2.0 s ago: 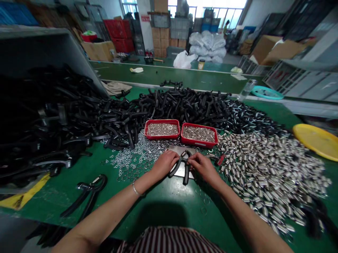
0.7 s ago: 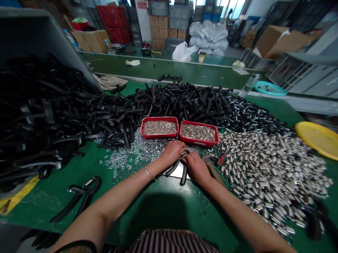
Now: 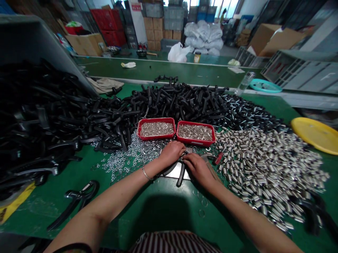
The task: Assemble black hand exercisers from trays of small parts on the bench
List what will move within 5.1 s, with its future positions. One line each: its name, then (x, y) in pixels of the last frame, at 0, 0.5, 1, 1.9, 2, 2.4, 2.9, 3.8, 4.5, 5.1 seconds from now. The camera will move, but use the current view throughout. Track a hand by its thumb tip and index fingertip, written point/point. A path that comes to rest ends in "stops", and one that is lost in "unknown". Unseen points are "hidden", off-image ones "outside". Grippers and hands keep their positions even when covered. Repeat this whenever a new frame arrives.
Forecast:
wooden-handled hammer: (213, 172) (214, 174) (214, 165) (224, 192) (220, 187) (220, 187) (220, 187) (220, 187) (220, 187) (223, 185)
small red-handled tool: (218, 159) (218, 159) (218, 159) (218, 159) (218, 159) (223, 153) (196, 145) (183, 147) (211, 153) (211, 153)
left hand: (185, 149)/(185, 151) (185, 152)/(185, 153) (181, 166)/(184, 161) (151, 128)/(150, 127) (151, 127)/(149, 127) (149, 124)/(149, 126) (175, 167)/(174, 168) (174, 172)/(175, 173) (172, 159)/(175, 159) (181, 158)/(180, 159)
right hand: (186, 160)/(184, 159) (214, 179)/(212, 169) (211, 166)/(208, 166) (225, 176)/(220, 176) (231, 166)/(222, 159) (228, 153)/(224, 151) (190, 147)/(191, 149) (178, 152)/(179, 152) (218, 158)/(220, 151) (221, 187)/(219, 181)

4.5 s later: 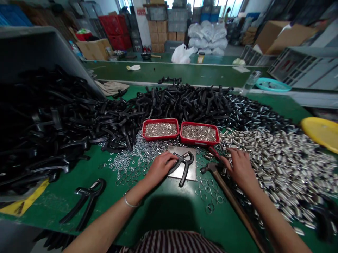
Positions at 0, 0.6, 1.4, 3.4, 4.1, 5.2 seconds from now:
black hand exerciser: (183, 163) (186, 163) (184, 165) hidden (88, 193) (88, 193)
wooden-handled hammer: (225, 189) (227, 186) (214, 172) (212, 203) stops
black plastic handle piece: hidden hidden hidden hidden (123, 160) (118, 155)
left hand: (176, 160)/(179, 160) (185, 158)/(183, 159) (176, 170)/(175, 168) (124, 155)/(118, 158) (174, 160)/(175, 157) (128, 157)/(127, 152)
right hand: (222, 159)/(224, 152) (225, 188)/(224, 182) (215, 180)/(214, 181) (209, 160)/(208, 159) (196, 163)/(195, 162) (194, 160)/(194, 157)

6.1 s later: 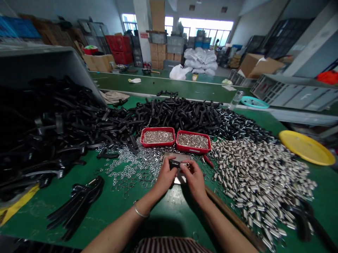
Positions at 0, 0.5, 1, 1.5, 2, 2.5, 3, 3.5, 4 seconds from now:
black plastic handle piece: (174, 164) (173, 180) (168, 178) (174, 161) (174, 160) (177, 163) (183, 164) (182, 164) (176, 162)
right hand: (183, 165)/(184, 163) (181, 170)/(181, 169) (190, 165)/(189, 165) (192, 157)/(192, 157) (184, 159)/(183, 160) (183, 161)/(183, 164) (189, 159)/(182, 168) (216, 136)/(217, 133) (207, 147)/(207, 145)

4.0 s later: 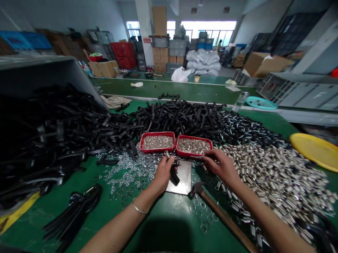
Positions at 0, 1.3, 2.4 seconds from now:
black plastic handle piece: (173, 173) (177, 176) (181, 181)
left hand: (174, 156)/(175, 159) (178, 168)/(179, 170) (181, 174)/(183, 175)
right hand: (209, 155)/(209, 152) (181, 181)/(182, 180) unknown

